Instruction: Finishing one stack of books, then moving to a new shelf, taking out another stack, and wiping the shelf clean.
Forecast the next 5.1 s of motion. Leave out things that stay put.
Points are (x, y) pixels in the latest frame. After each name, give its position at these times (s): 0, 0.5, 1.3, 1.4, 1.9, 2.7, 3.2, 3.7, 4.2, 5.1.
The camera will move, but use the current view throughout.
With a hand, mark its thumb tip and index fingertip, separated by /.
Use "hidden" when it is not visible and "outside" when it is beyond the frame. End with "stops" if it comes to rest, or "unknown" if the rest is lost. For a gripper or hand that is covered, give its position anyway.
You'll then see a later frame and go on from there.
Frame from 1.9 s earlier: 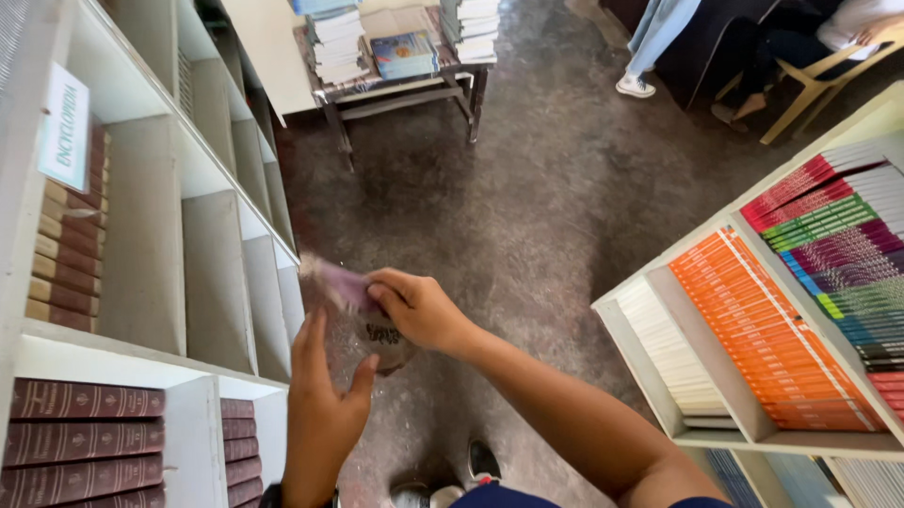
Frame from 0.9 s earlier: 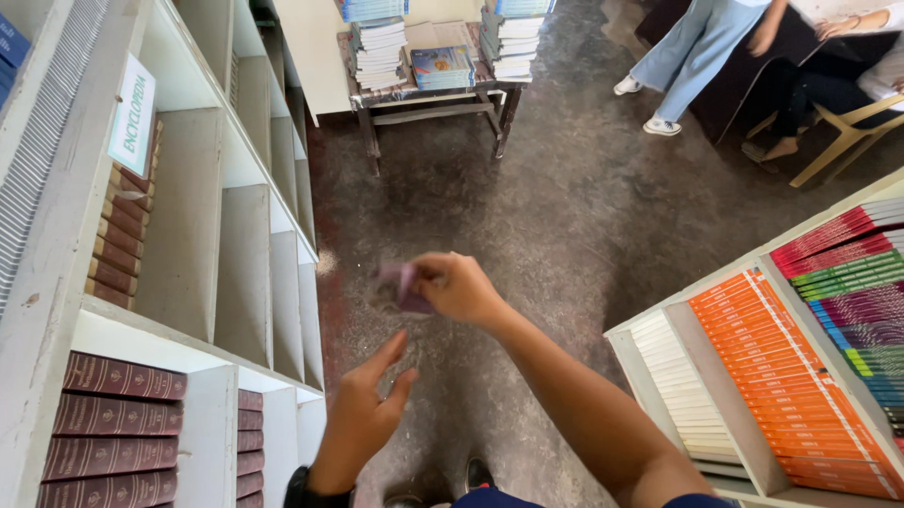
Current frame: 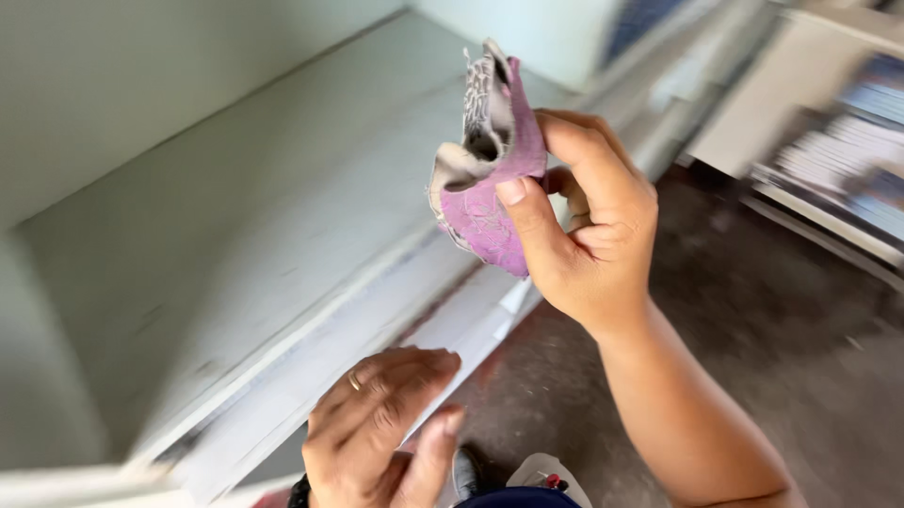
round purple and beige patterned cloth: (489, 176) (150, 292) (440, 61) (449, 74) (620, 274) (660, 405) (723, 403) (741, 328) (841, 259) outside
left hand: (458, 421)/(451, 377) (243, 494)/(231, 458) (380, 362)/(371, 338) (406, 350)/(400, 327) (578, 339)/(577, 317) (688, 432)/(667, 385) (745, 409)/(757, 396) (709, 330)/(695, 309) (802, 224)/(807, 229) (893, 145)/(874, 152)
right hand: (510, 189)/(507, 141) (118, 344)/(87, 307) (428, 78)/(422, 66) (443, 73)/(442, 53) (642, 270)/(631, 268) (687, 398)/(670, 391) (776, 412)/(752, 382) (819, 331)/(813, 326) (886, 248)/(888, 248) outside

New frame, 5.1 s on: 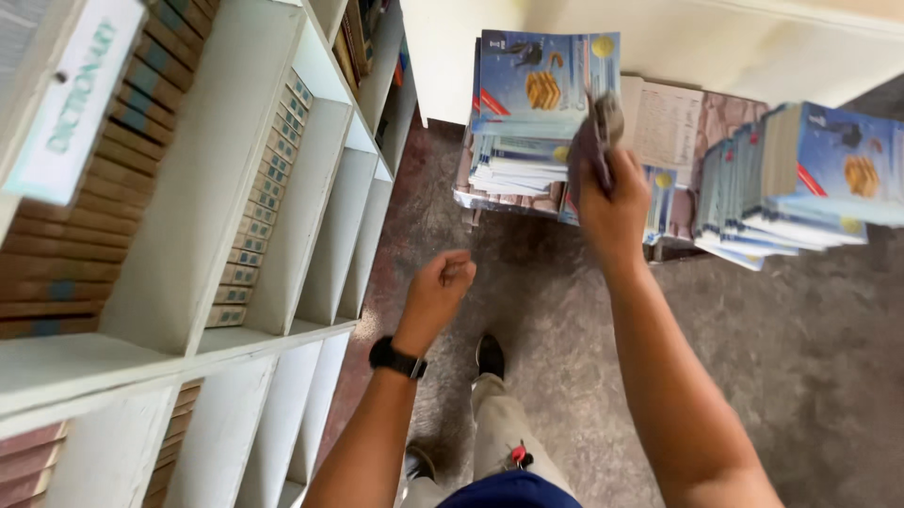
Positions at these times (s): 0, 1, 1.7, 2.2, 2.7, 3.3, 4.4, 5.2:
round purple and beige patterned cloth: (596, 148) (545, 101) (545, 101) (545, 101) (542, 118) (541, 114) (554, 87) (555, 84)
small wooden table with stone-pattern top: (629, 162) (629, 162) (629, 162) (629, 162) (615, 178) (623, 174) (631, 162) (620, 155)
small bunch of blue textbooks: (548, 78) (548, 78) (548, 78) (548, 78) (548, 78) (544, 114) (553, 84) (556, 80)
left hand: (472, 275)/(466, 266) (515, 128)/(478, 111) (517, 294)/(513, 294) (582, 201)/(576, 175) (571, 174)/(574, 129) (562, 158)/(571, 126) (559, 149)/(573, 122) (557, 149)/(574, 119)
right hand: (587, 175)/(588, 173) (607, 111)/(626, 106) (566, 278)/(563, 288) (544, 223)/(542, 225) (551, 204)/(556, 201) (546, 203)/(557, 200) (567, 176)/(566, 169) (554, 192)/(550, 194)

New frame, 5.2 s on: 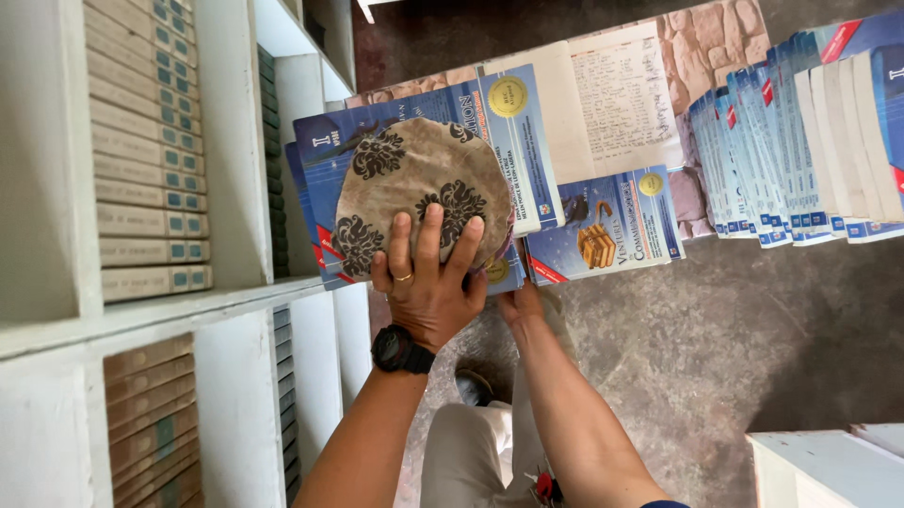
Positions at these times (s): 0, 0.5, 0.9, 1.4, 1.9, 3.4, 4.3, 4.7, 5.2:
round purple and beige patterned cloth: (424, 195) (420, 191) (421, 205) (424, 197) (429, 174) (437, 200) (685, 60) (496, 145) (509, 180)
small wooden table with stone-pattern top: (572, 148) (569, 150) (566, 161) (572, 152) (580, 143) (591, 146) stops
small bunch of blue textbooks: (427, 169) (428, 165) (426, 176) (430, 177) (436, 152) (440, 174) (441, 165) (439, 158) (446, 188)
left hand: (479, 266)/(483, 227) (479, 263)/(481, 221) (472, 275)/(479, 235) (481, 264)/(487, 222) (473, 254)/(487, 211) (447, 256)/(460, 235) (373, 253)/(327, 235) (385, 249)/(333, 244) (453, 223)/(422, 214)
right hand: (508, 248)/(504, 245) (499, 255)/(498, 249) (507, 255)/(501, 254) (510, 256)/(505, 253) (512, 246)/(506, 243) (559, 338)/(558, 350) (694, 117)/(700, 76) (508, 183)/(527, 157) (526, 214)/(544, 157)

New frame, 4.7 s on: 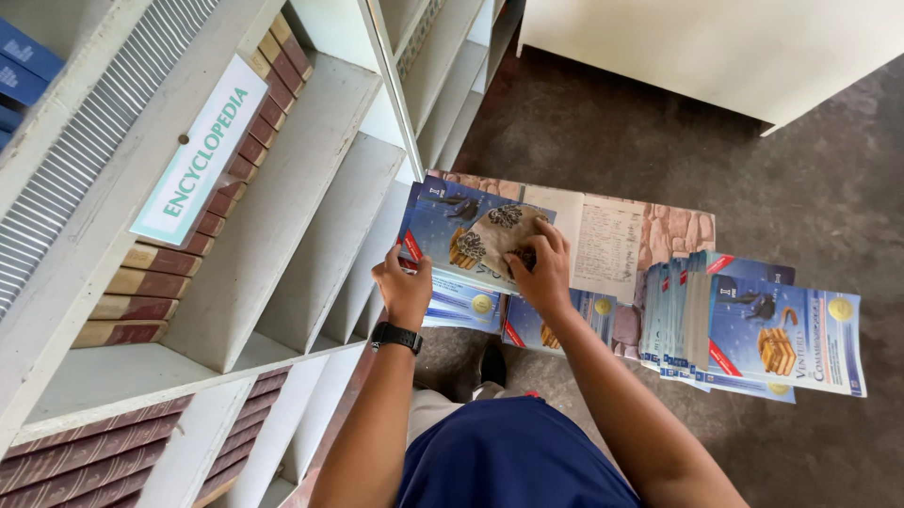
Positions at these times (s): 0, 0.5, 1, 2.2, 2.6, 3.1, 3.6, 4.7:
round purple and beige patterned cloth: (508, 240) (509, 261) (460, 283) (324, 428) outside outside outside outside
small bunch of blue textbooks: (477, 234) (474, 250) (425, 266) outside outside outside outside outside
left hand: (429, 268)/(400, 254) (471, 269)/(456, 259) (407, 287)/(428, 269) outside outside outside outside outside
right hand: (508, 262)/(522, 253) (511, 283)/(533, 257) (464, 321)/(454, 282) (325, 421)/(326, 414) outside outside outside outside

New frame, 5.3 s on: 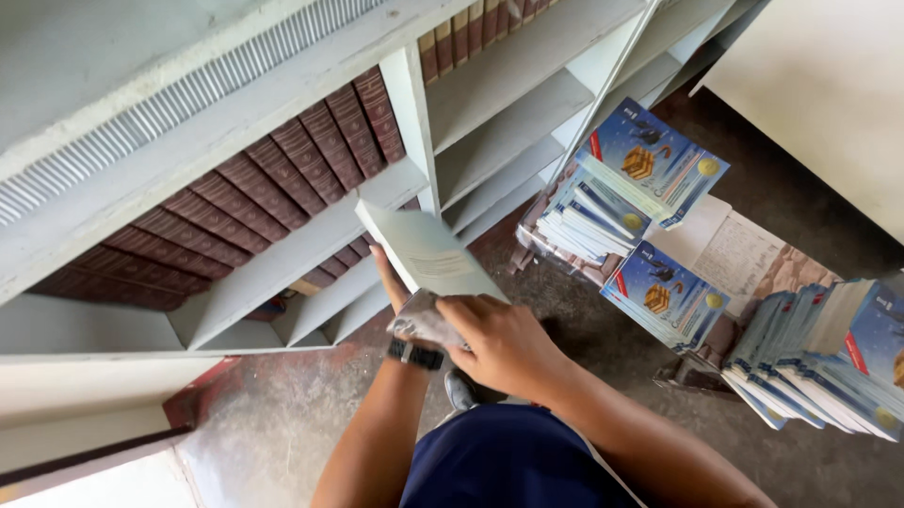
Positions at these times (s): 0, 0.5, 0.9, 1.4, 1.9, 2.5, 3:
round purple and beige patterned cloth: (428, 320) (388, 268) (380, 297) (408, 310) (420, 188) (471, 195) (451, 245)
small bunch of blue textbooks: (435, 265) (444, 287) (402, 294) (367, 294) (415, 291) (408, 295) (370, 254)
left hand: (395, 251)/(432, 244) (387, 251)/(416, 223) (362, 272)/(391, 239) (333, 278)/(397, 252) (388, 286)/(396, 277) (405, 320)/(401, 304) (349, 269)/(356, 254)
right hand: (456, 353)/(440, 321) (415, 291)/(390, 248) (403, 326)/(383, 282) (433, 346)/(409, 311) (441, 216)/(440, 181) (476, 209)/(480, 213) (453, 270)/(451, 242)

